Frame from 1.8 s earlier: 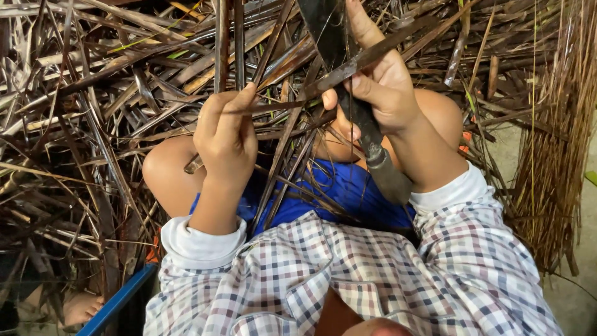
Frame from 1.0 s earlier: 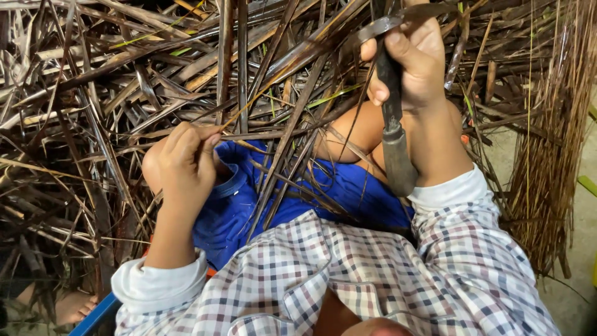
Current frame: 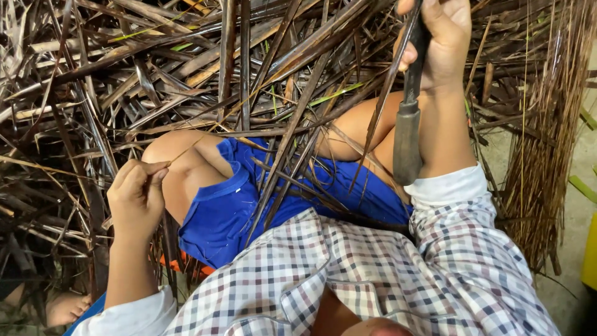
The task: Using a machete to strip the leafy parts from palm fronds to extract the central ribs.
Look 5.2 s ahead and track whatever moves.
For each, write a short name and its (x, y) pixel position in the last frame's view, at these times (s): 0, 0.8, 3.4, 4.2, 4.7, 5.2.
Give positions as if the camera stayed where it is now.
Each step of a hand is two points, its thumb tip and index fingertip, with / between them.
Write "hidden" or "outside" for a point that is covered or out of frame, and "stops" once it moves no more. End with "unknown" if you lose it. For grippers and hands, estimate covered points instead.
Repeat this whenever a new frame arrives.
machete: (417, 39) (424, 41) (366, 46) (350, 51) (293, 64) (306, 62)
brown palm leaflet with thin rib: (289, 73) (276, 78) hidden hidden hidden hidden
brown palm leaflet with thin rib: hidden hidden hidden (317, 21) (274, 69) (277, 62)
left hand: (159, 167)/(162, 172) (136, 180)/(142, 183) outside (307, 12)/outside (255, 91)/(269, 62) (226, 113)/(251, 82)
right hand: outside outside (357, 14)/(355, 2) (348, 56)/outside (307, 96)/(311, 23) (315, 93)/(325, 15)

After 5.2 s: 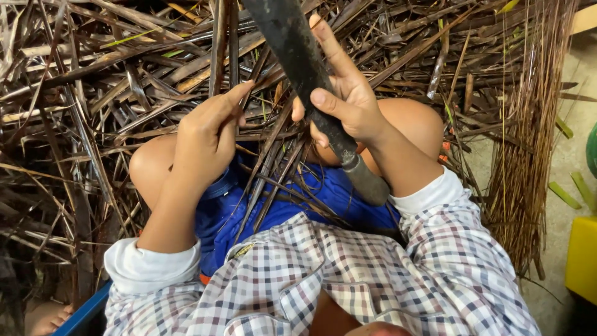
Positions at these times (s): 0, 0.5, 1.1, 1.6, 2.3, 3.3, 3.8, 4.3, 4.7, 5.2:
machete: (303, 67) (320, 63) (270, 77) (273, 78) (292, 72) (341, 64) (351, 63) (355, 59) (358, 57) (366, 55)
brown palm leaflet with thin rib: (275, 67) (279, 66) (298, 49) (298, 50) (269, 83) (284, 79) (281, 79) (276, 83) (267, 87) (258, 87)
left hand: (225, 116)/(249, 86) (202, 127)/(218, 100) (252, 86)/(265, 83) (249, 93)/(254, 100) (238, 108)/(243, 100) (190, 148)/(195, 149) (174, 161)/(180, 159) (162, 179)/(167, 176) (146, 189)/(152, 185) (138, 191)/(142, 187)
right hand: (312, 96)/(321, 23) (327, 88)/(333, 16) (302, 122)/(292, 59) (303, 121)/(293, 56) (312, 113)/(308, 42) (344, 81)/(358, 9) (352, 74)/(366, 4) (357, 70)/(373, 5) (360, 67)/(374, 5) (367, 56)/(378, 3)

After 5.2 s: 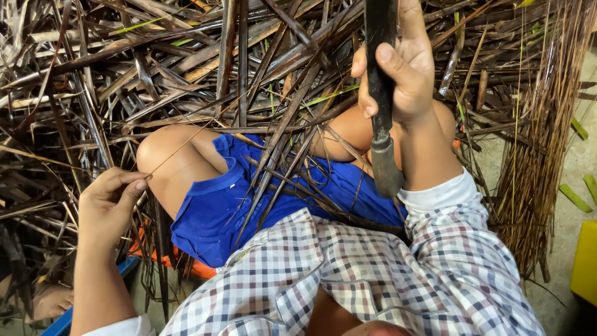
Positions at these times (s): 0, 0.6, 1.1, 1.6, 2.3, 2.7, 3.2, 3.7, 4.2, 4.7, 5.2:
machete: (380, 49) (295, 71) (344, 69) (367, 65) (383, 61) (395, 56) (402, 53) (341, 62) (337, 60) (343, 63) (312, 66)
brown palm leaflet with thin rib: (266, 79) (264, 91) (262, 88) (253, 85) (249, 93) (241, 93) (79, 168) (88, 91) (204, 83) (303, 45) (349, 41)
left hand: (143, 181)/(148, 177) (169, 161)/(170, 158) (145, 164)/(143, 160) (116, 166)/(115, 165) (105, 179)/(107, 177) (94, 186)/(96, 184) (46, 172)/(51, 163) (85, 70)/(92, 67) (191, 90)/(190, 84) (244, 117)/(247, 95) (287, 73)/(298, 77)
right hand: (381, 50)/outside (318, 119)/(313, 40) (351, 102)/(357, 17) (373, 87)/(391, 9) (385, 76)/(406, 2) (398, 65)/(415, 2) (405, 47)/outside (349, 92)/(342, 35) (347, 86)/(353, 6) (351, 84)/(354, 10) (333, 112)/(333, 32)

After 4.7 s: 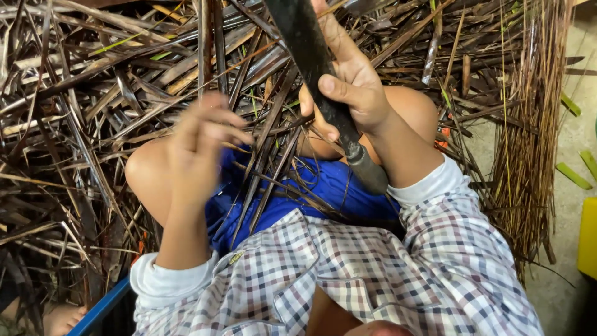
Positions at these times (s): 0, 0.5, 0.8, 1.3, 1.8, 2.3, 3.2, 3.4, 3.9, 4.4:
machete: (312, 61) (281, 67) (276, 69) (264, 76) (268, 76) (307, 60) (317, 60) (320, 60) (316, 66) (255, 85)
brown palm leaflet with thin rib: (271, 47) (313, 39) (300, 32) (283, 32) (289, 42) (270, 55) (270, 64) (273, 64) (273, 70) (280, 63)
left hand: (219, 123)/(222, 101) (256, 76)/(267, 79) (241, 70)/(251, 76) (240, 83)/(245, 66) (238, 92)/(248, 101) (225, 105)/(235, 102) (232, 109)/(241, 105) (234, 110)/(241, 104) (249, 96)/(251, 99) (237, 106)/(242, 96)
right hand: (322, 81)/(319, 8) (306, 111)/(299, 31) (304, 111)/(293, 37) (300, 121)/(288, 48) (296, 116)/(289, 36) (309, 82)/(324, 1) (318, 77)/(329, 0) (327, 79)/(322, 15) (329, 100)/(317, 32) (294, 129)/(269, 76)

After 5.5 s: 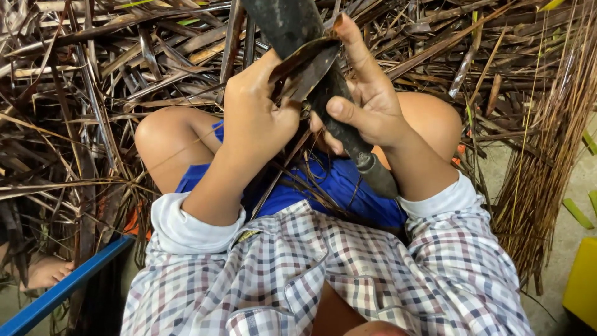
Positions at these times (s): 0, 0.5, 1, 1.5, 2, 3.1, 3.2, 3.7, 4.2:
machete: (315, 67) (370, 68) (326, 56) (326, 56) (326, 56) (326, 56) (326, 56) (326, 59) (339, 57)
brown palm leaflet with thin rib: (298, 65) (293, 52) (212, 66) (330, 62) hidden hidden hidden hidden hidden
wide dark brown palm leaflet: (233, 39) (233, 39) (233, 39) (233, 39) (233, 39) (214, 15) (194, 8) (129, 17) (10, 32)
left hand: (284, 93)/(305, 58) (276, 69)/(281, 70) (315, 71)/(308, 71) (290, 65)/(306, 43) (255, 67)/(220, 18) (234, 33)/(225, 41) (218, 24)/(214, 36) (171, 10)/outside outside
right hand: (331, 106)/(344, 22) (362, 22)/(363, 30) (338, 78)/(353, 28) (525, 113)/(515, 102) (536, 268)/(536, 261) (333, 35)/(351, 6) (321, 41)/(339, 32) (319, 61)/(331, 57) (334, 50)/(336, 44)

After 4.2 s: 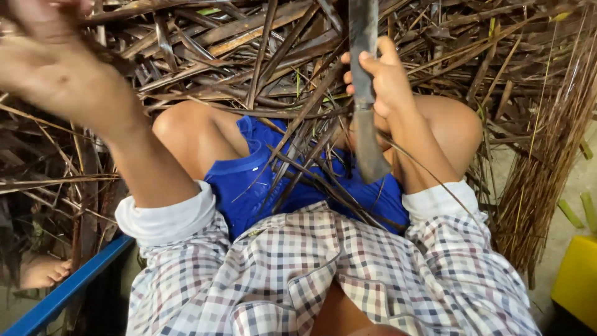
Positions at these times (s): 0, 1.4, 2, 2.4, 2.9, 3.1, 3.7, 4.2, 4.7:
machete: (364, 61) (313, 68) (316, 73) (328, 69) (315, 43) (315, 61) (307, 74) (314, 73) (306, 75)
wide dark brown palm leaflet: (79, 33) (350, 36) (330, 31) outside outside outside (326, 29) (347, 36) (327, 36)
left hand: (37, 5)/(20, 14) (297, 88)/(313, 88) (301, 77)/(317, 66) (305, 81)/(312, 68) (318, 76)/(322, 55) (308, 85)/(321, 61) (314, 73)/(309, 75) (308, 76)/(312, 84) (310, 72)/(305, 79)
right hand: (360, 53)/(363, 47) (335, 106)/(334, 50) (334, 106)/(334, 53) (339, 100)/(346, 55) (331, 103)/(334, 54) (324, 106)/(327, 60) (319, 100)/(325, 51) (329, 97)/(321, 63) (320, 102)/(324, 55)

